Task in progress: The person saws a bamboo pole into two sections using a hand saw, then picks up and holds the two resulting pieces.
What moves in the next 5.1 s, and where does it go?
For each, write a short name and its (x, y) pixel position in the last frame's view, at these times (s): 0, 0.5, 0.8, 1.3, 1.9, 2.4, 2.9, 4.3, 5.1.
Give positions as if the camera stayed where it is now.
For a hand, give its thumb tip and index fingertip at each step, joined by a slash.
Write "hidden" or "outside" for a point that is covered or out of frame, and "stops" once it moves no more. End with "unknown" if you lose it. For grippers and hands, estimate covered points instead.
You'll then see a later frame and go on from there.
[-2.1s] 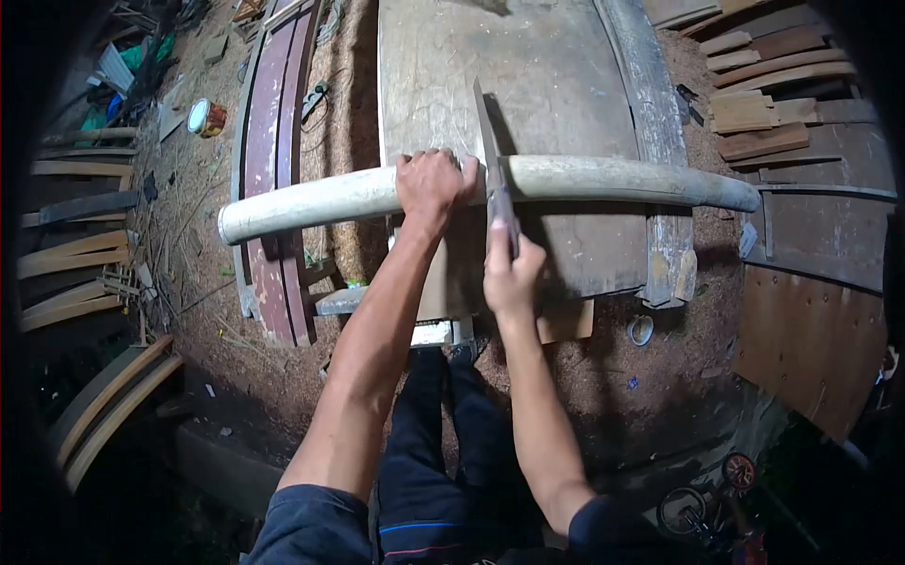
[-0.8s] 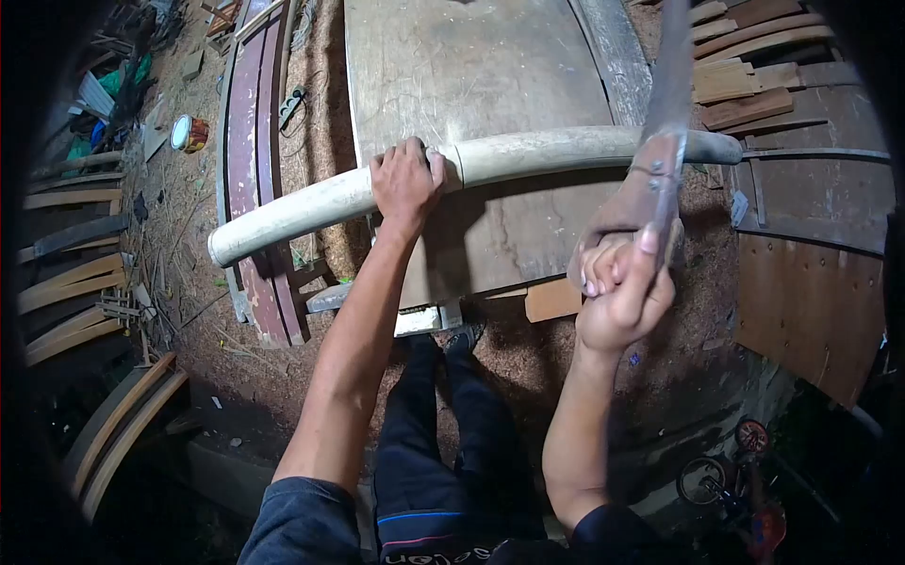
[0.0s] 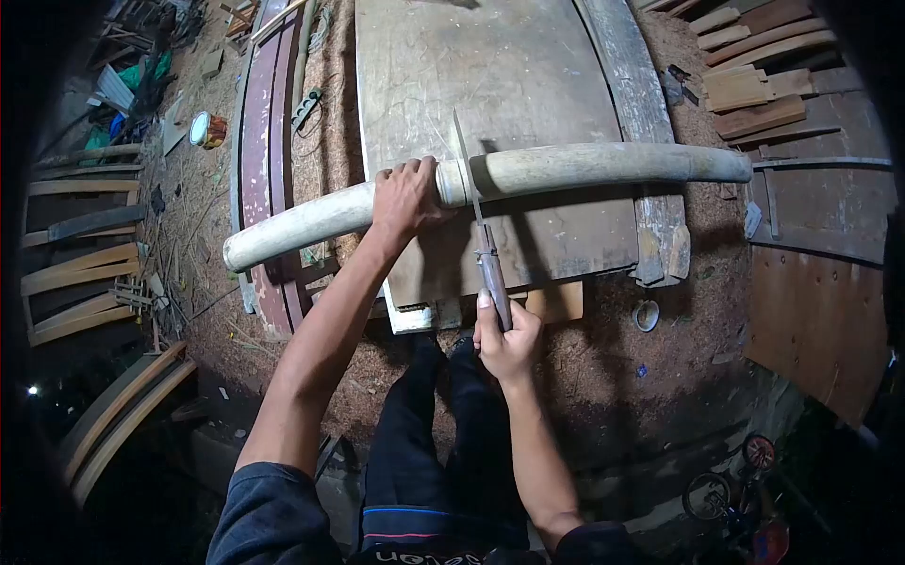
pale bamboo pole: (478, 177) (462, 177) (460, 175) (461, 173) (457, 176) (459, 174) (463, 177) (474, 174) (465, 187)
hand saw with wooden handle: (481, 229) (474, 246) (476, 246) (459, 175) (462, 180) (469, 237) (518, 166) (524, 219) (466, 230)
left hand: (448, 215)/(430, 166) (447, 206)/(425, 161) (444, 203)/(422, 163) (446, 207)/(422, 166) (448, 210)/(423, 169) (437, 194)/(420, 162) (439, 213)/(424, 164) (437, 207)/(418, 169) (438, 223)/(418, 174)
right hand: (481, 297)/(481, 326) (478, 301)/(476, 322) (482, 309)/(478, 328) (466, 223)/(469, 252) (470, 238)/(472, 262) (475, 280)/(467, 302) (500, 276)/(493, 296) (514, 299)/(519, 328) (461, 307)/(461, 334)

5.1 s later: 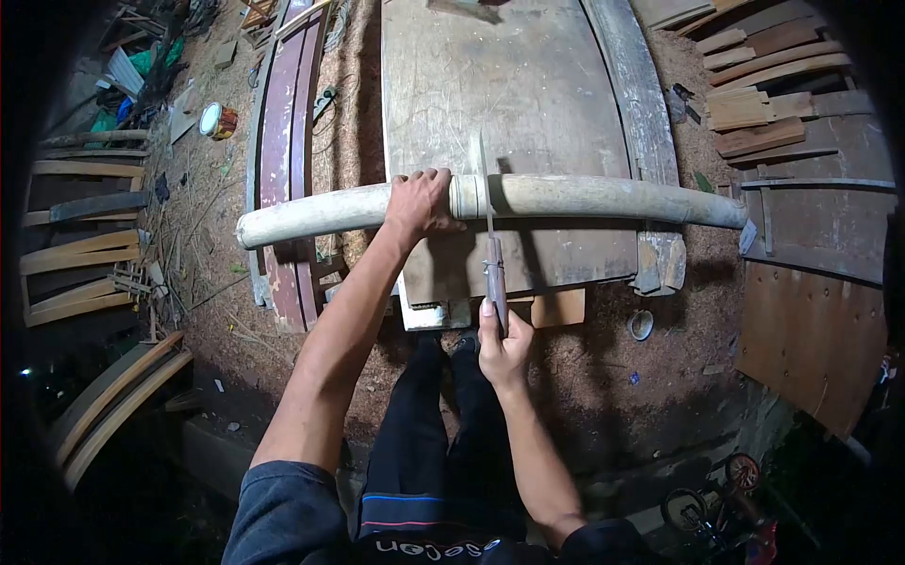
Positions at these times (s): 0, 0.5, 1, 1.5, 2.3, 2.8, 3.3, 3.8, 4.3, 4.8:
pale bamboo pole: (485, 195) (475, 192) (475, 198) (488, 197) (494, 188) (492, 176) (489, 161) (487, 163) stops
hand saw with wooden handle: (491, 234) (479, 211) (482, 220) (490, 214) (609, 256) (534, 215) (514, 211) (492, 191) (474, 142) (488, 188)
left hand: (458, 227)/(442, 180) (454, 222)/(441, 179) (455, 224)/(441, 183) (459, 223)/(449, 183) (470, 220)/(453, 169) (476, 203)/(455, 167) (469, 197)/(452, 152) (465, 189)/(450, 154) (461, 189)/(450, 150) (460, 182)/(449, 152)
right hand: (484, 303)/(480, 328) (479, 269)/(480, 304) (485, 277)/(483, 311) (493, 265)/(493, 293) (594, 330)/(564, 348) (524, 297)/(510, 317) (508, 281)/(507, 308) (500, 254)/(507, 282) (478, 190)/(486, 220) (494, 250)/(495, 269)

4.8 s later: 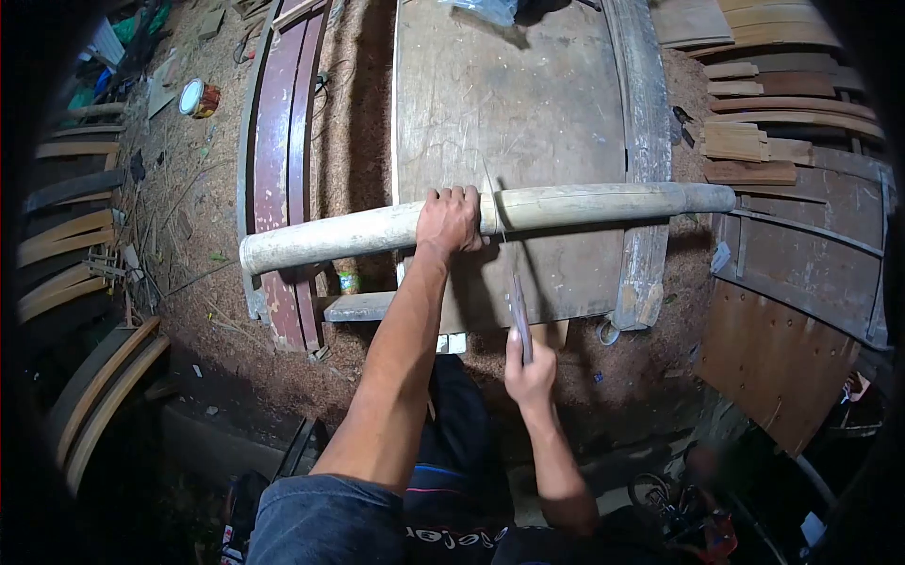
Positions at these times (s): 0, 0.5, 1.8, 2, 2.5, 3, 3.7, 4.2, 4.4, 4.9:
hand saw with wooden handle: (509, 266) (497, 222) (502, 246) (500, 234) (511, 262) (496, 220) (502, 267) (495, 209) (503, 246) (499, 255)
right hand: (512, 330)/(509, 340) (500, 278)/(498, 301) (501, 319)/(509, 325) (491, 294)/(502, 312) (508, 334)/(515, 338) (493, 286)/(502, 292) (493, 338)/(498, 334) (486, 279)/(492, 288) (490, 317)/(495, 321) (492, 323)/(497, 326)

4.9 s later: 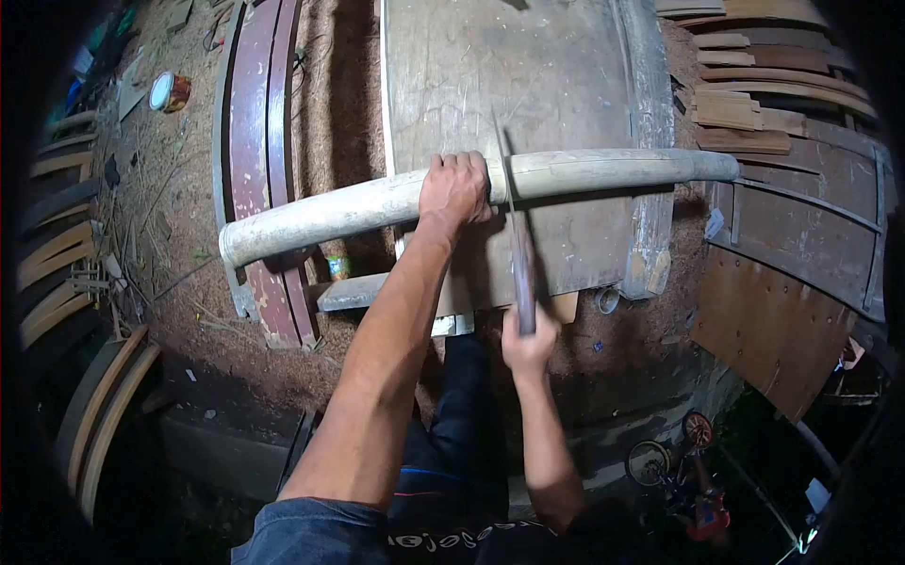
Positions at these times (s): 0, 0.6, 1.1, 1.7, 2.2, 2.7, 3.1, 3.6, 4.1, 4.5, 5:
hand saw with wooden handle: (515, 226) (528, 226) (522, 200) (513, 198) (555, 219) (529, 237) (544, 254) (520, 216) (514, 215) (512, 203) (517, 213)
left hand: (479, 194)/(470, 172) (484, 204)/(468, 167) (482, 197)/(467, 166) (474, 196)/(465, 167) (489, 207)/(467, 169) (498, 192)/(482, 160) (474, 148)/(454, 154) (451, 134)/(445, 152) (451, 127)/(443, 135) (455, 130)/(450, 140) (460, 129)/(453, 138)
right hand: (512, 301)/(516, 305) (525, 301)/(524, 307) (521, 269)/(522, 274) (504, 274)/(510, 280) (551, 306)/(542, 315) (537, 320)/(530, 321) (536, 310)/(536, 324) (515, 294)/(523, 306) (511, 297)/(514, 300) (514, 284)/(518, 299) (521, 291)/(522, 300)

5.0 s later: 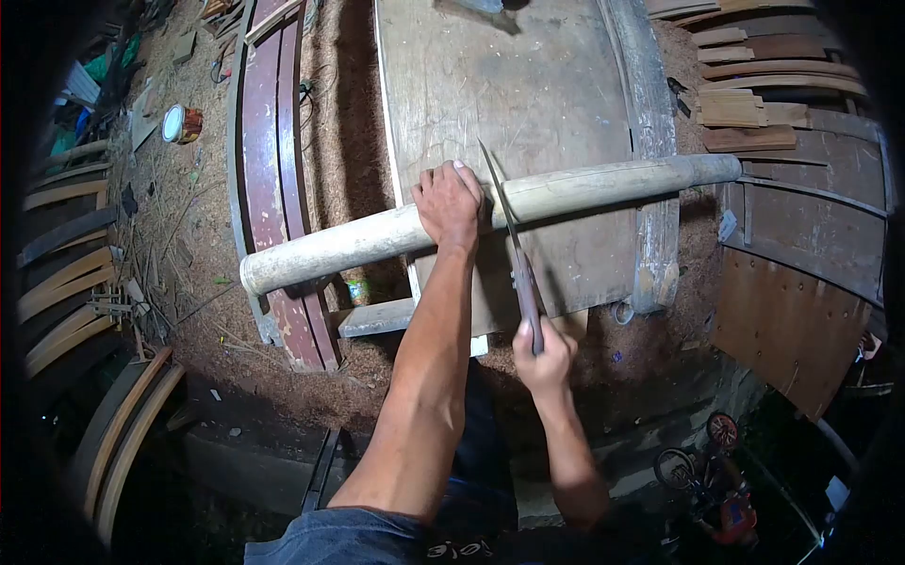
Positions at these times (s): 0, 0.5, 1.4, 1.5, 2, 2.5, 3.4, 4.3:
pale bamboo pole: (501, 203) (494, 194) (505, 207) (507, 213) (512, 211) (507, 214) (493, 218) (493, 221)
hand saw with wooden handle: (516, 246) (505, 209) (546, 238) (545, 247) (549, 267) (554, 282) (509, 259) (513, 231)
left hand: (461, 165)/(456, 173) (452, 144)/(447, 153) (466, 179)/(458, 181) (472, 192)/(462, 193) (476, 248)/(465, 200) (462, 244)/(462, 199) stops
right hand: (522, 319)/(524, 326) (509, 282)/(516, 292) (549, 311)/(537, 324) (548, 319)/(541, 332) (548, 332)/(546, 349) (551, 347)/(555, 356) (512, 321)/(513, 329) (530, 277)/(525, 303)

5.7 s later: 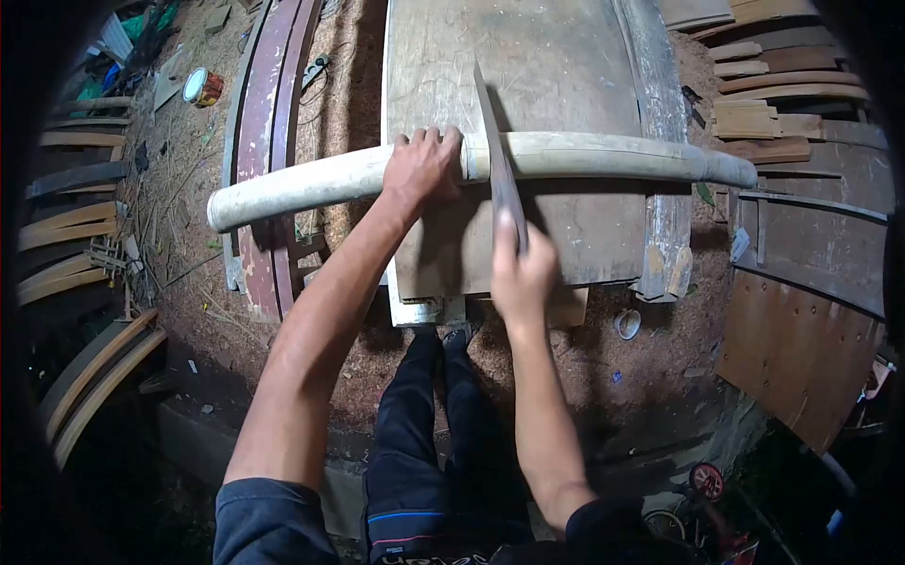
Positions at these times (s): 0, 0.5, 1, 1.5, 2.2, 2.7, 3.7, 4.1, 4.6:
hand saw with wooden handle: (499, 162) (509, 228) (506, 207) (509, 202) (509, 246) (501, 155) (508, 228) (505, 214) (508, 185)
left hand: (450, 170)/(451, 130) (450, 181)/(446, 135) (462, 196)/(452, 137) (465, 195)/(454, 141) (462, 132)/(440, 141) stops
right hand: (506, 216)/(502, 253) (515, 300)/(502, 324) (509, 279)/(501, 302) (518, 285)/(499, 305) (514, 322)/(498, 338) (504, 216)/(491, 245) (496, 304)/(482, 326) (517, 297)/(500, 331) (530, 253)/(516, 292)

